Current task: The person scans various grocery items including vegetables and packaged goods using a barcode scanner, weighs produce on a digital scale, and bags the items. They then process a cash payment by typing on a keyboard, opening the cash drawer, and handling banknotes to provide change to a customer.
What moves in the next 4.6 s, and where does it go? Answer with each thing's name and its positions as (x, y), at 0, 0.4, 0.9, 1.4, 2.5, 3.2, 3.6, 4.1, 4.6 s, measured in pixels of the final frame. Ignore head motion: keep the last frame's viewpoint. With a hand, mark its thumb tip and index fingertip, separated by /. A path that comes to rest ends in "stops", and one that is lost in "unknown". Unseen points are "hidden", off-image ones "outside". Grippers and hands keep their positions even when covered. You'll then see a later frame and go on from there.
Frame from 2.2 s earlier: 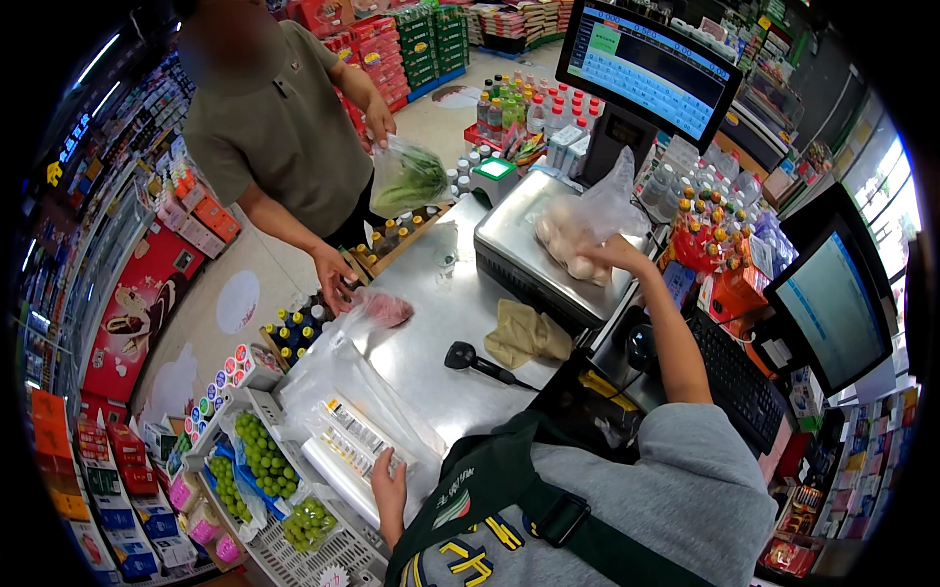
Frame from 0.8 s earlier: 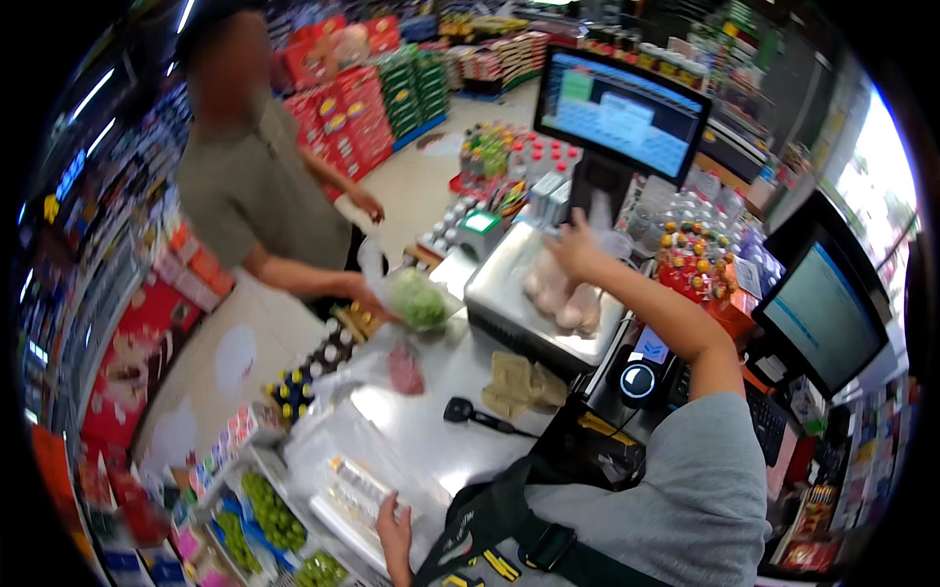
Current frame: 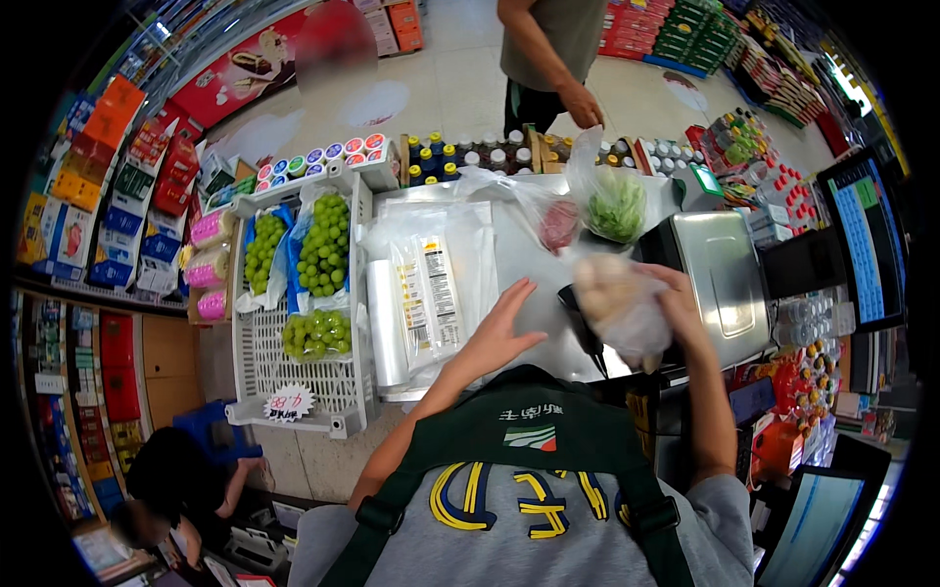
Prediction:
clear bag of pale round produce: (617, 304) (485, 299) (492, 305) (492, 305) (481, 300) (482, 300) (482, 302) (489, 306) (486, 314)
clear bag of green lettuce: (614, 207) (614, 207) (620, 202) (631, 211) (732, 287) (732, 287) (732, 287) (698, 278) (505, 244)
left hand: (535, 336)/(529, 285) (485, 301)/(484, 261) (473, 305)/(479, 290) (469, 312)/(476, 293) (461, 302)/(464, 287) (461, 304)/(466, 288) (460, 303)/(465, 288) (467, 305)/(471, 288) (469, 304)/(470, 286)
right hand: (658, 298)/(635, 273) (490, 297)/(483, 272) (555, 218)/(580, 194) (633, 213)/(629, 196) (763, 289)/(786, 254) (841, 203)/(864, 193) (771, 227)/(812, 212) (701, 285)/(711, 248) (510, 249)/(511, 219)

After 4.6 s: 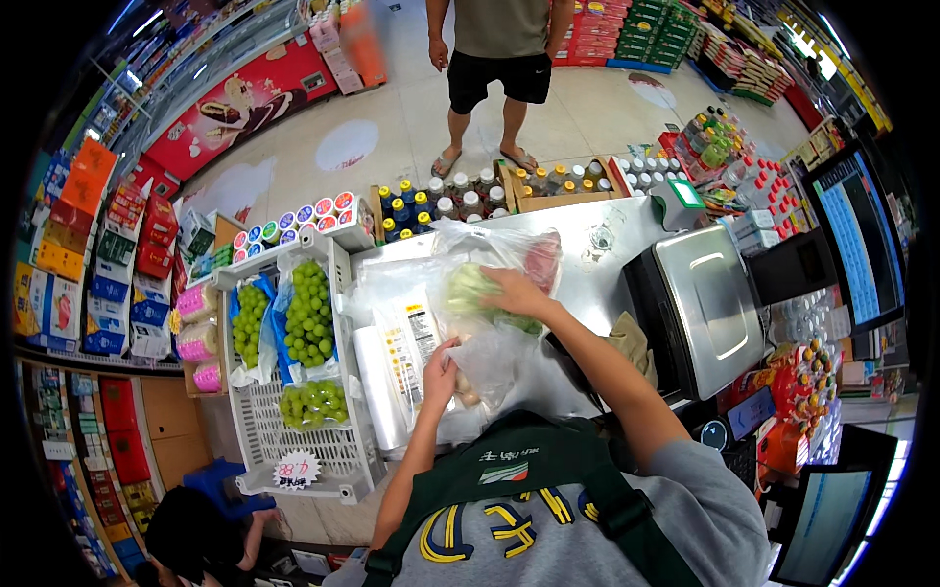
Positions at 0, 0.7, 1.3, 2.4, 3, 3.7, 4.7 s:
clear bag of green lettuce: (485, 298) (505, 306) stops
black handheld barcode scanner: (560, 348) (580, 343) (550, 305) (587, 329) (584, 341) stops
left hand: (457, 359)/(456, 341) (473, 243)/(475, 231) (498, 284)/(508, 278) (393, 431)/(388, 422) (353, 452)/(349, 448) stops
right hand: (491, 300)/(488, 268) (576, 364)/(580, 350) (539, 322)/(544, 317) (597, 331)/(613, 308) (540, 375)/(535, 360) (541, 375)/(537, 360) unknown

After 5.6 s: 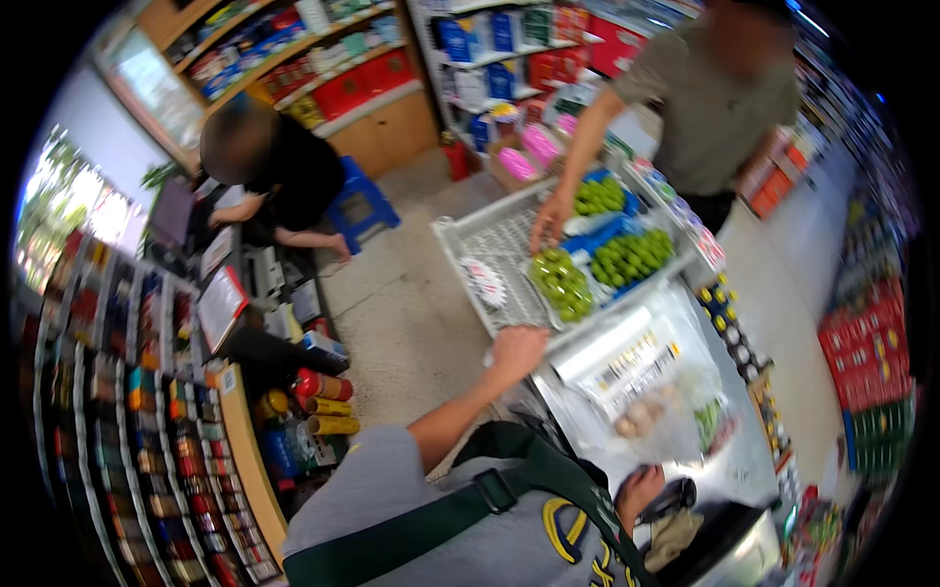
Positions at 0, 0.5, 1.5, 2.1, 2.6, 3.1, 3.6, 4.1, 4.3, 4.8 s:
thin clear plastic produce bag: hidden hidden hidden hidden hidden hidden (640, 353) (658, 344) (652, 353) (679, 312)
left hand: (542, 338)/(541, 340) (540, 337)/(539, 328) (597, 246)/(583, 213) (589, 290)/(584, 270) (536, 343)/(536, 325) (576, 373)/(584, 360) (595, 406)/(611, 378) (619, 417)/(642, 377) (611, 421)/(636, 379) (584, 418)/(611, 387)
right hand: (640, 473)/(651, 465) (636, 474)/(649, 465) (635, 474)/(647, 465) (633, 476)/(645, 466) (635, 474)/(648, 462) (636, 473)/(650, 462) (690, 451)/(703, 444) (676, 327)/(685, 325) (668, 330)/(672, 330) (701, 289)/(704, 292)

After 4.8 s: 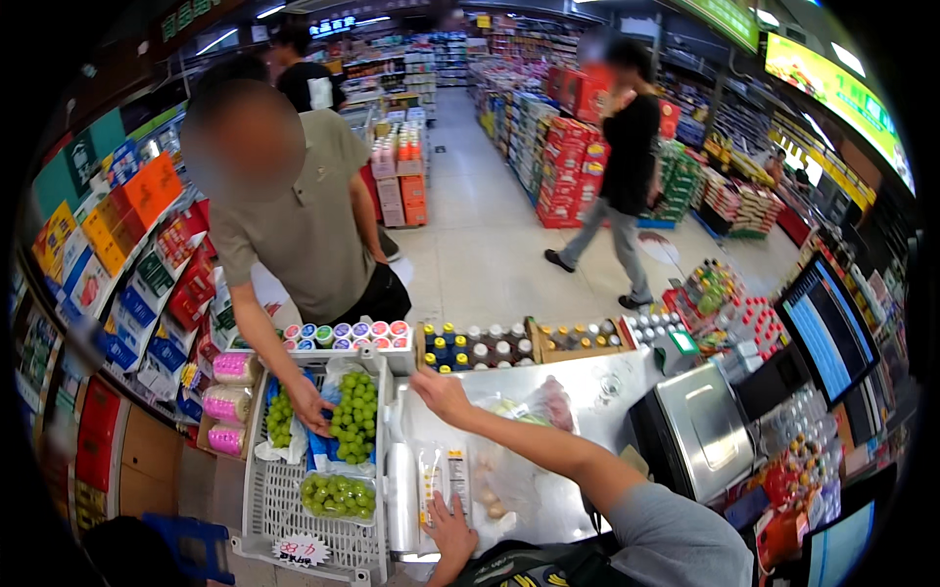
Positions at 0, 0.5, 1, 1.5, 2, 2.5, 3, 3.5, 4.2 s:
thin clear plastic produce bag: (425, 418) (453, 454) (481, 528) (485, 519) (443, 532) (352, 550) (257, 501) (258, 490) (276, 467)
large bunch of green grapes: (354, 417) (354, 417) (354, 417) (354, 417) (354, 417) (354, 417) (349, 412) (346, 408) (319, 382)
left hand: (473, 530)/(458, 496) (477, 487)/(469, 468) (458, 530)/(458, 528) (473, 541)/(478, 519) (408, 565)/(400, 536) (319, 564)/(301, 540) (227, 512)/(212, 488) (232, 498)/(225, 478) (249, 467)/(246, 431)
right hand: (419, 385)/(424, 383) (473, 461)/(464, 452) (498, 506)/(505, 500) (484, 535)/(470, 506) (454, 565)/(410, 540) (371, 461)/(369, 450) (360, 438)/(358, 427) (349, 440)/(353, 434) (339, 363)/(345, 361)

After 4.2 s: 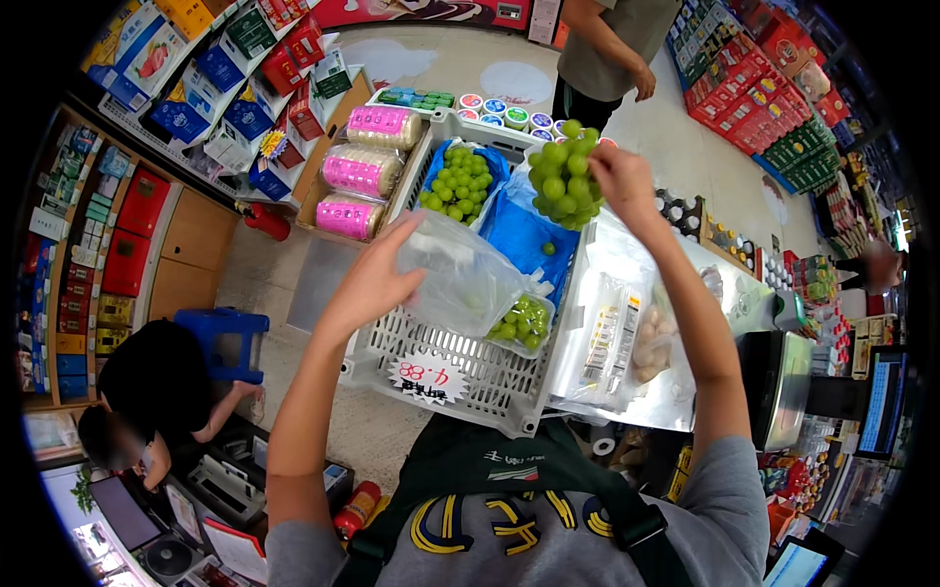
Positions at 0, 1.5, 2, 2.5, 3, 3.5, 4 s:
thin clear plastic produce bag: (458, 276) (618, 284) (745, 344) (820, 381) (795, 366) (788, 375) (789, 377)
large bunch of green grapes: (566, 176) (602, 325) (758, 359) (824, 385) (792, 379) (788, 385) (788, 385)
left hand: (421, 273)/(422, 217) (625, 263)/(683, 269) (768, 406)/(799, 404) (838, 433)/(856, 449) (820, 348)/(831, 350) (810, 333)/(814, 325) (764, 345)/(762, 306)
right hand: (590, 163)/(596, 163) (625, 332)/(636, 332) (766, 390)/(765, 393) (823, 407)/(824, 405) (816, 373)/(819, 377) (853, 408)/(855, 405) (874, 367)/(888, 365)

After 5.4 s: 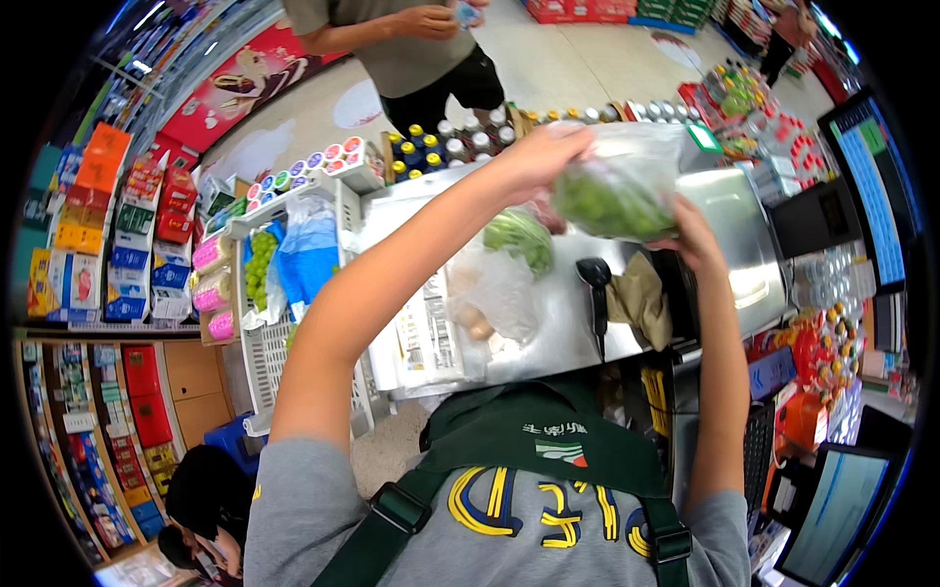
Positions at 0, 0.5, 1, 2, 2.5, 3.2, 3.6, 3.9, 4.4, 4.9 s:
thin clear plastic produce bag: (617, 183) (429, 231) (429, 241) (438, 247) stops
large bunch of green grapes: (611, 201) (425, 240) (426, 243) (442, 261) stops
white shopping bag with green print: hidden hidden hidden (493, 366) (503, 402) (566, 409) (564, 415) (582, 421) (575, 425) (574, 432)
left hand: (590, 136)/(580, 162) (411, 254)/(421, 270) (454, 284)/(452, 274) (464, 357)/(468, 364) (533, 461)/(532, 458) (521, 411)/(527, 400) (526, 432)/(532, 419) (539, 437)/(547, 425) (538, 444)/(543, 434) (527, 445)/(537, 435)
right hand: (662, 193)/(651, 195) (445, 201)/(442, 194) (542, 251)/(540, 242) (595, 538)/(597, 532) (704, 554)/(705, 554) (713, 543)/(717, 542) (712, 547)/(716, 547) (720, 547)/(723, 545) (713, 558)/(717, 555) (711, 557)/(714, 553)

